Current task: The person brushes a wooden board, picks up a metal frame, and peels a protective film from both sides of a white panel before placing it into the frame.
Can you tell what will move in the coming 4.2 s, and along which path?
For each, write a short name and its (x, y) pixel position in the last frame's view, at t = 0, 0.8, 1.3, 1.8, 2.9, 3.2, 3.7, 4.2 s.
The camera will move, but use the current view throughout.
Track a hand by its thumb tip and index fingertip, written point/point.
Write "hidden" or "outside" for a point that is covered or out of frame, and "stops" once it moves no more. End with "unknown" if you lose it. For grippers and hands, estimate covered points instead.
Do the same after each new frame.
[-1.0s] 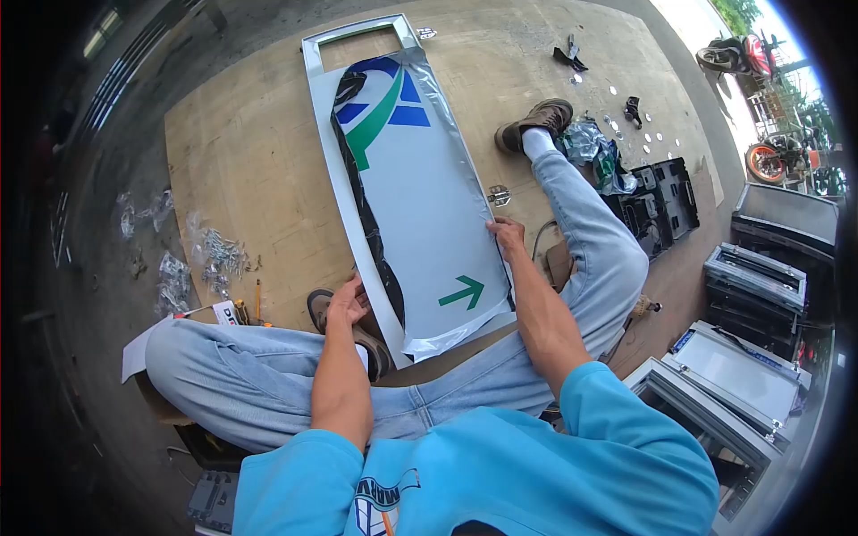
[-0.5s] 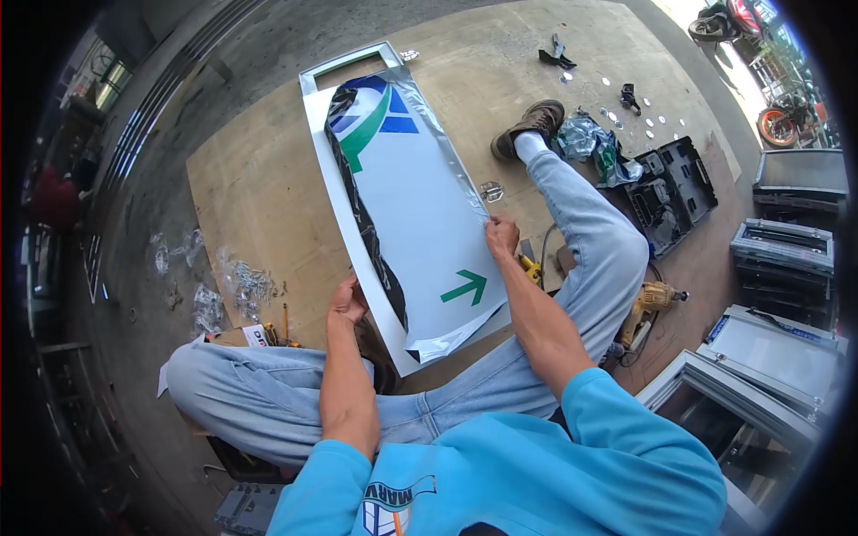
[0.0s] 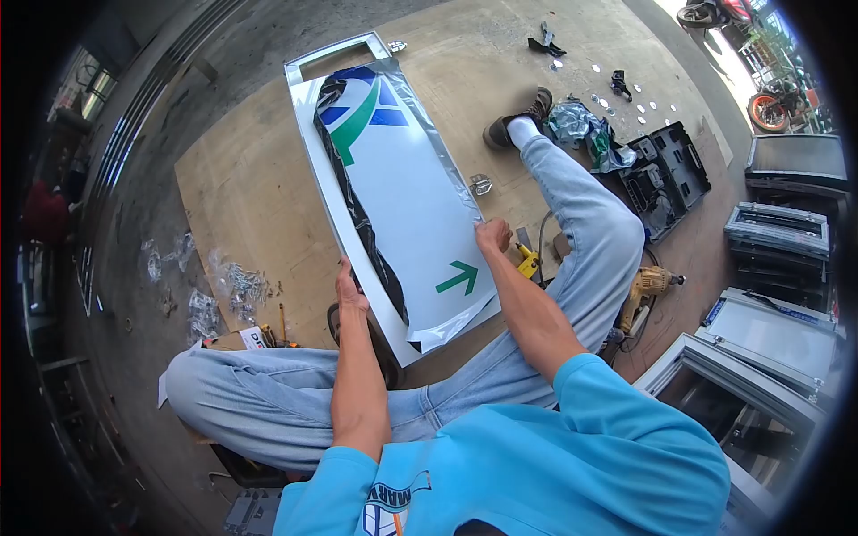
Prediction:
rectangular metal frame: (378, 153) (384, 144) (382, 143) (364, 143) (362, 135) (361, 140) (358, 146) (369, 147)
left hand: (343, 250)/(360, 257) (340, 236)/(353, 234) (340, 242)/(350, 239) (341, 237)/(347, 232) (339, 238)/(349, 240) (341, 239)/(349, 240) (340, 233)/(351, 234) (339, 230)/(349, 233)
right hand: (477, 225)/(488, 224) (477, 220)/(483, 219) (466, 198)/(468, 197) (411, 215)/(424, 190) (417, 117)/(418, 118) (403, 128)/(413, 111) (504, 271)/(533, 287) (488, 273)/(494, 281)

